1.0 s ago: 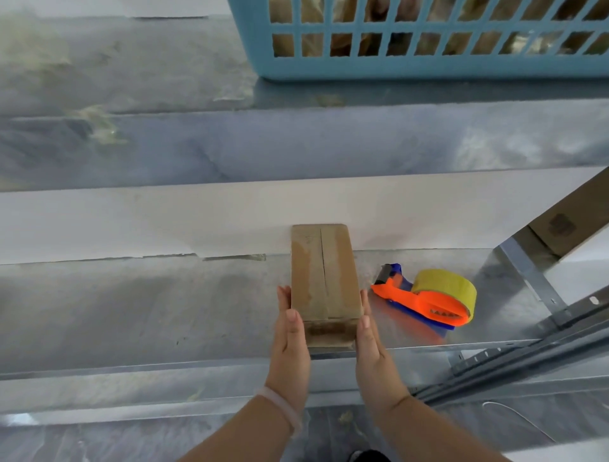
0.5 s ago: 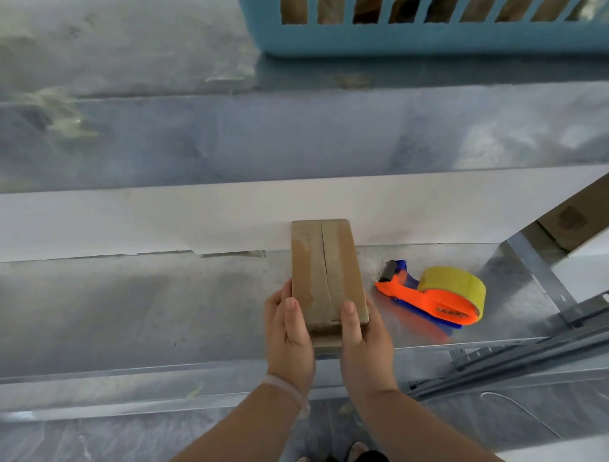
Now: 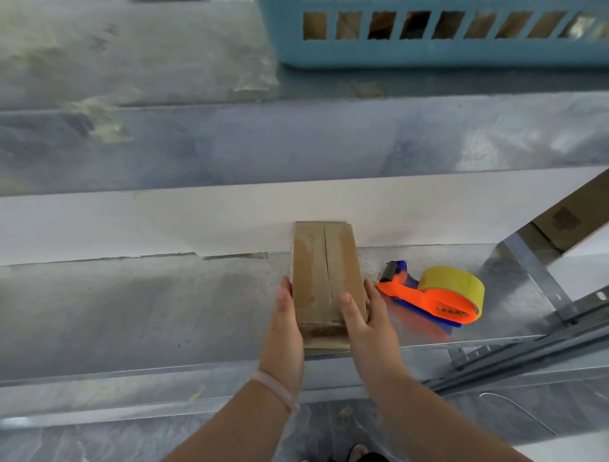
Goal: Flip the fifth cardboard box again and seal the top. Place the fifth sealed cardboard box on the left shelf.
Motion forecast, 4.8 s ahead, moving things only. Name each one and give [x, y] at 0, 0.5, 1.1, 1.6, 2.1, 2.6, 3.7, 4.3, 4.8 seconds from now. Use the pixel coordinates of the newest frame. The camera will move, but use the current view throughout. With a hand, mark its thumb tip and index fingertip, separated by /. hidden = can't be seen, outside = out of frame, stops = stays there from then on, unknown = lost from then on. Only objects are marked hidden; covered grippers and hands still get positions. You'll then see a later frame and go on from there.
small brown cardboard box with white label: [327, 283] [320, 283] [313, 307] [317, 304] [319, 302] [319, 302] [309, 306] [76, 372] outside
left hand: [292, 285]/[301, 269] [296, 294]/[291, 273] [302, 313]/[303, 273] [309, 297]/[312, 261] [307, 271]/[298, 243] [282, 274]/[266, 243] [262, 304]/[255, 280] outside outside
right hand: [345, 294]/[358, 274] [348, 293]/[343, 281] [346, 293]/[341, 282] [325, 301]/[326, 262] [332, 273]/[336, 248] [353, 271]/[362, 237] [367, 276]/[367, 257] [152, 333]/[135, 296] outside

